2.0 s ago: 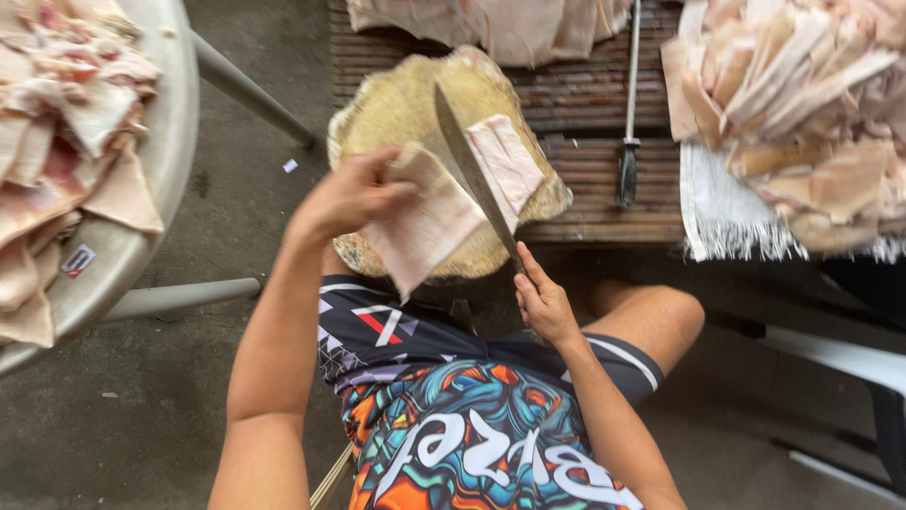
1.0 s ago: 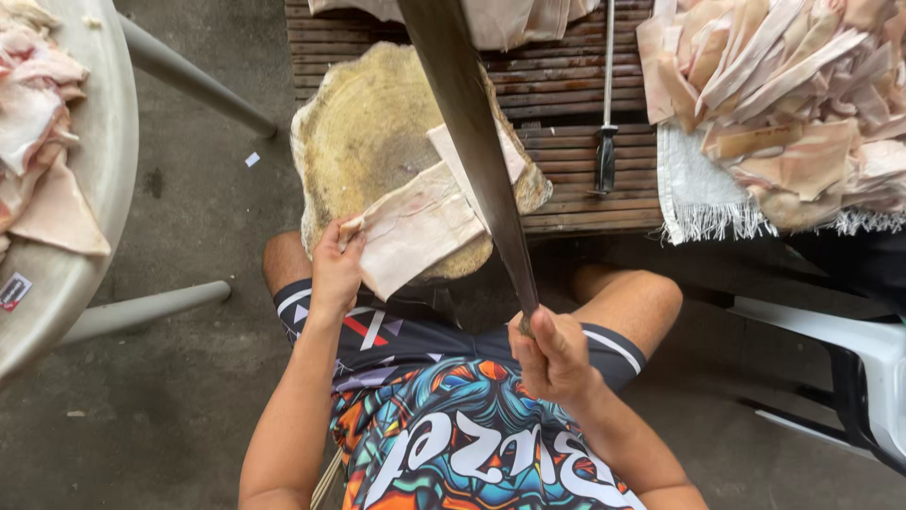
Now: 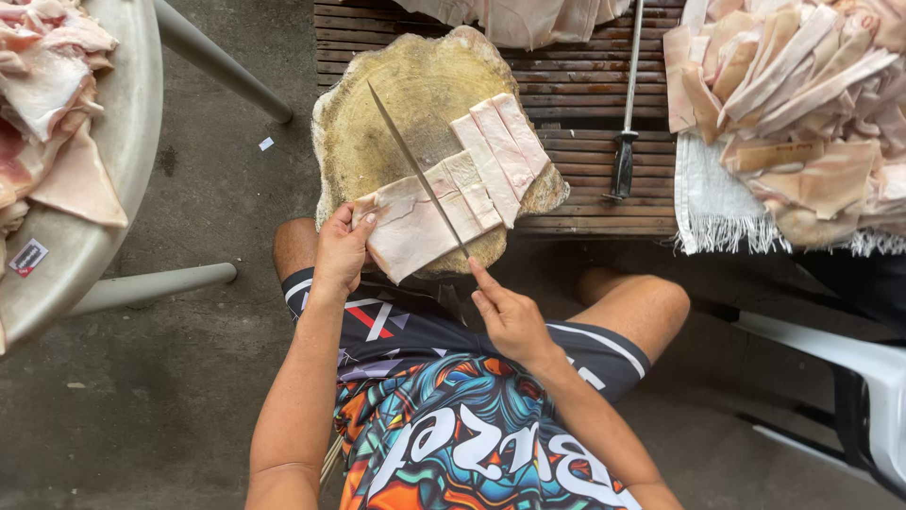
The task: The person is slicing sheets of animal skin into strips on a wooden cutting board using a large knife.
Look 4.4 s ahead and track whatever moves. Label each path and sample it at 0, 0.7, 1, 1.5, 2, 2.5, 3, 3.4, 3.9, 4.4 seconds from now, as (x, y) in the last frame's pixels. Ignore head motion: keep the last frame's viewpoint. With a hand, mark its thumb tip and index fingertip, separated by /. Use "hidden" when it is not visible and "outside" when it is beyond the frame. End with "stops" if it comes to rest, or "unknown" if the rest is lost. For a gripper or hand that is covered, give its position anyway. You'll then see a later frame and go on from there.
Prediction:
large knife: (422, 177) (434, 190) (457, 182) (445, 131) (430, 166) (449, 150) (437, 202) (444, 161) (445, 158) (651, 143)
long pale skin piece: (422, 220) (400, 225) (386, 223) (415, 207) (404, 209) (426, 205) (436, 208) (436, 208) (436, 208) hidden
bunch of skin strips: (501, 149) (501, 149) (501, 149) (501, 149) (501, 149) (501, 149) (501, 149) (501, 149) (501, 149) (560, 155)
left hand: (371, 214)/(375, 204) (357, 212)/(358, 204) (346, 202)/(345, 193) (400, 244)/(402, 245) (400, 241)/(402, 246) (409, 224)/(407, 229) (415, 231)/(413, 235) (391, 236)/(391, 242) (413, 202)/(409, 187) (539, 105)/(535, 101)
right hand: (472, 295)/(470, 258) (494, 290)/(492, 256) (497, 269)/(498, 233) (509, 314)/(518, 274) (485, 285)/(483, 246) (495, 286)/(496, 240) (482, 300)/(478, 262) (507, 339)/(525, 310) (490, 290)/(493, 247) (605, 252)/(643, 217)

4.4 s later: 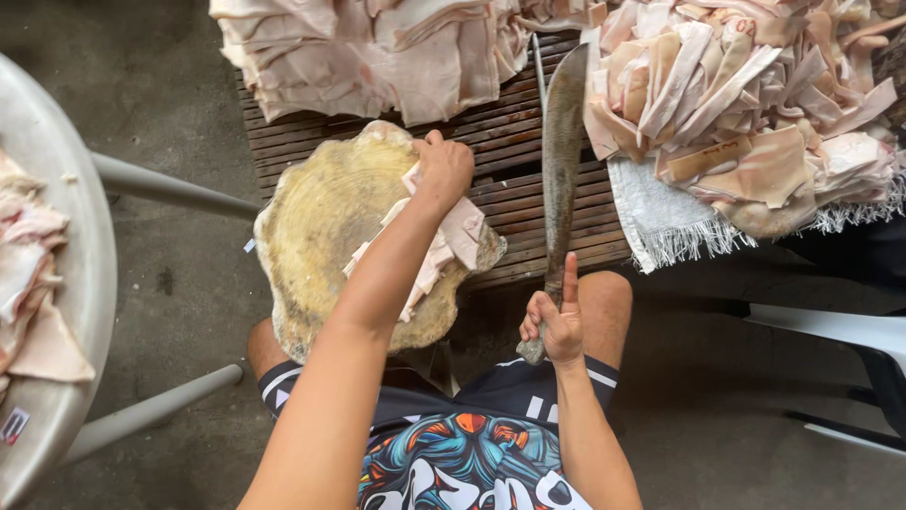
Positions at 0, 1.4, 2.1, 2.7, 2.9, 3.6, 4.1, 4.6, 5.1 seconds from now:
large knife: (561, 184) (482, 209) (475, 206) (453, 213) (474, 218) (518, 130) (749, 19) (517, 62) (501, 29)
bunch of skin strips: (442, 238) (398, 274) (436, 259) (437, 239) (435, 244) (471, 124) (706, 7) hidden hidden
left hand: (458, 160)/(455, 156) (359, 330)/(457, 266) (422, 284)/(441, 245) (411, 271)/(420, 237) (410, 277)/(413, 255) (486, 151)/(469, 128) (694, 42)/(689, 46) outside outside
right hand: (540, 298)/(571, 255) (494, 306)/(504, 263) (494, 309)/(500, 269) (494, 305)/(495, 272) (501, 303)/(505, 272) (536, 239)/(548, 206) (715, 116)/(751, 85) (533, 154)/(547, 116) (500, 125)/(525, 86)

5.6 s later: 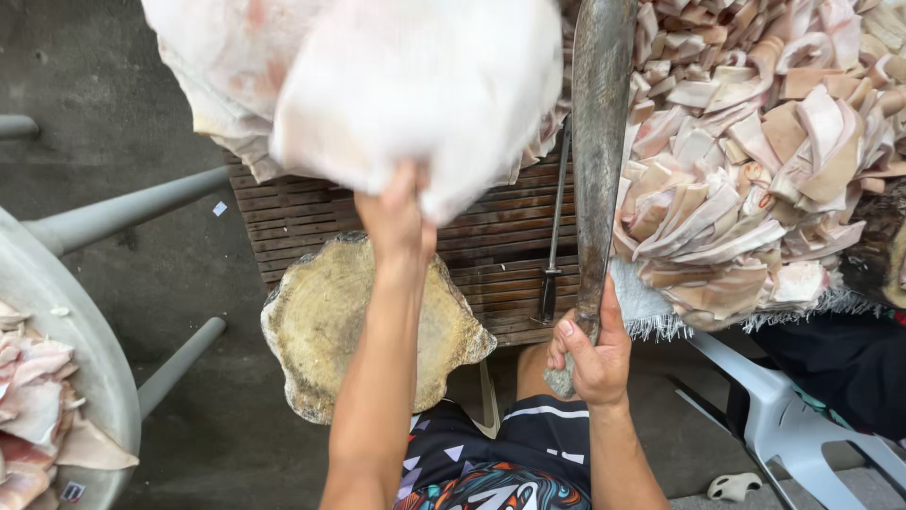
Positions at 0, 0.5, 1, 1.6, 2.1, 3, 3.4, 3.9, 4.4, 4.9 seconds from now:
large knife: (597, 163) (564, 213) (525, 219) (477, 160) (555, 247) (555, 165) (553, 187) (589, 197) (556, 224) (558, 217)
square pinkish skin sheet: (422, 99) (506, 289) (458, 309) (458, 309) (458, 309) (458, 309) (458, 309) hidden hidden hidden
folded pale skin sheet: (226, 50) (226, 50) (253, 79) (309, 87) (506, 320) (551, 298) stops
white triangular skin sheet: hidden (444, 59) (444, 59) (444, 59) (444, 59) (413, 38) (398, 57) (460, 278) (455, 282) (459, 287)
left hand: (416, 167)/(384, 131) (472, 301)/(464, 296) (239, 79)/(190, 92) (316, 112)/(316, 98) (457, 318)/(446, 293) (403, 27)/(394, 37) (393, 49)/(408, 62) (456, 316)/(464, 320) (502, 259)/(496, 244) (470, 302)/(470, 296)
right hand: (568, 322)/(605, 265) (549, 354)/(578, 304) (535, 366)/(554, 315) (496, 303)/(511, 243) (564, 384)/(584, 333) (546, 328)/(576, 271) (554, 358)/(579, 302) (576, 361)/(603, 308) (562, 365)/(583, 313) (564, 367)/(586, 312)

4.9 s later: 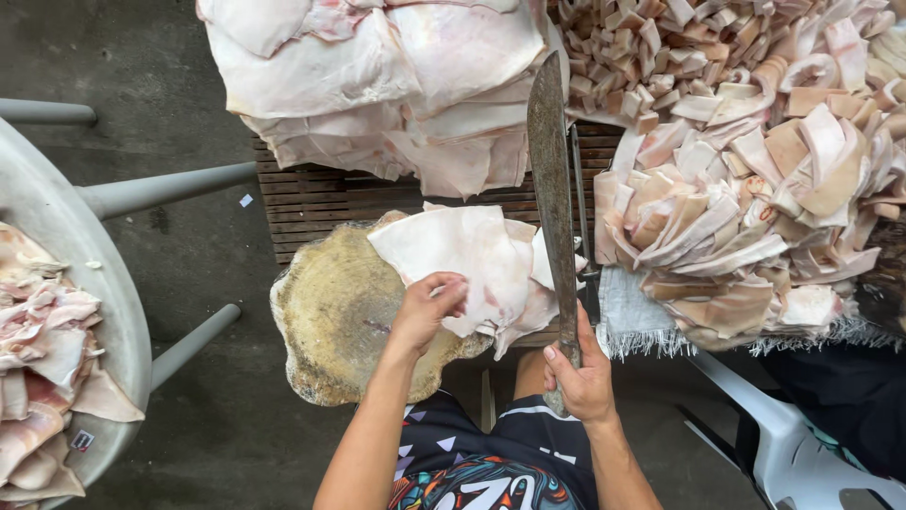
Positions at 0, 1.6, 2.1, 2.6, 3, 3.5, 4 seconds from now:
large knife: (553, 205) (499, 182) (503, 136) (541, 195) (471, 111) (462, 84) (570, 152)
white triangular skin sheet: (453, 258) (402, 236) stops
small skin sheet with red patch: hidden outside outside (477, 265) (461, 282) (461, 282) hidden
rectangular skin sheet with orange patch: hidden hidden hidden (458, 25) (440, 52) (442, 48) (479, 176)
left hand: (462, 286)/(463, 282) (388, 4)/outside outside (461, 284)/(448, 280) (415, 120)/(415, 133) (424, 84)/(427, 81) (478, 259)/(486, 254)
right hand: (550, 352)/(574, 299) (495, 342)/(521, 285) (498, 289)/(523, 236) (527, 340)/(555, 290) (490, 267)/(511, 215) (499, 224)/(514, 168) (559, 328)/(591, 276)

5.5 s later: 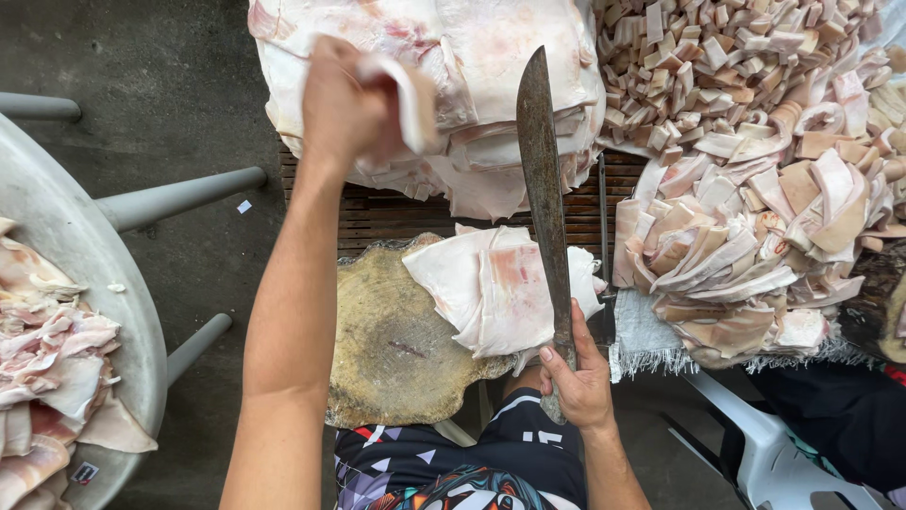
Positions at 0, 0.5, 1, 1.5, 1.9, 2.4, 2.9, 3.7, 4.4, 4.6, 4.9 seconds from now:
large knife: (545, 205) (482, 95) (434, 41) (557, 104) (596, 220) (554, 266) (566, 320) (551, 320) (561, 316) (557, 314) (551, 309)
square pinkish skin sheet: hidden hidden hidden hidden hidden hidden (492, 257) (506, 245) (498, 228) (491, 257) (498, 309)
white triangular skin sheet: (446, 276) (446, 276) (446, 276) (446, 276) (446, 276) (465, 279) (547, 337) stops
rounded skin sheet with red spot: (389, 92) (334, 37) (344, 7) (428, 94) (521, 285) (519, 275) hidden hidden hidden hidden hidden
left hand: (379, 88)/(378, 75) (298, 4)/(254, 5) (347, 20)/(285, 3) (412, 110)/(382, 46) (497, 277)/(492, 241) (480, 279)/(466, 258) (527, 261)/(521, 238) (495, 274)/(499, 259) (484, 221)/(482, 213) (472, 259)/(468, 254) (481, 321)/(481, 294)
right hand: (546, 352)/(571, 299) (497, 251)/(521, 192) (471, 196)/(490, 133) (545, 255)/(580, 191) (562, 358)/(597, 314) (530, 375)/(553, 339) (534, 386)/(559, 354) (525, 378)/(545, 346) stops

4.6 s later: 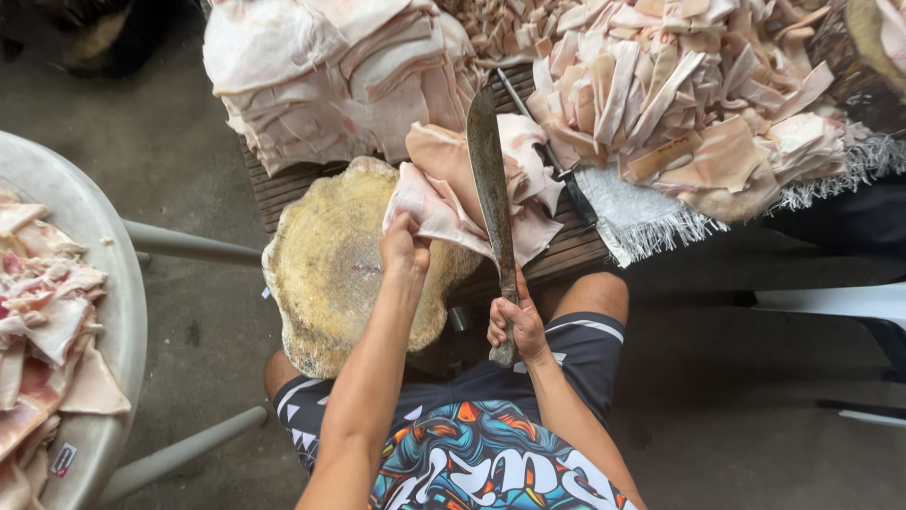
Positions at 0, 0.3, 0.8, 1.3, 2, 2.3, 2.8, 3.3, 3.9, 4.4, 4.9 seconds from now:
large knife: (491, 205) (485, 205) (496, 202) (459, 220) (452, 214) (453, 213) (456, 221) (452, 215) (374, 233) stops
square pinkish skin sheet: (432, 210) (423, 209) (364, 189) (383, 256) (379, 252) (328, 201) (374, 243) (381, 262) (362, 287) (361, 284) (365, 279)
left hand: (411, 211)/(404, 206) (404, 214)/(393, 187) (332, 256)/(343, 251) (379, 336)/(373, 308) (410, 289)/(401, 257) (310, 222)/(319, 211) (347, 286)/(340, 276) (347, 246)/(336, 238) (316, 296)/(312, 283) stops
right hand: (502, 302)/(514, 259) (500, 299)/(511, 258) (505, 304)/(517, 261) (481, 300)/(488, 260) (479, 294)/(484, 255) (480, 295)/(478, 263) (488, 295)/(484, 287) (481, 289)/(480, 261) (433, 325)/(424, 288) (425, 318)/(414, 282) (440, 324)/(422, 295)

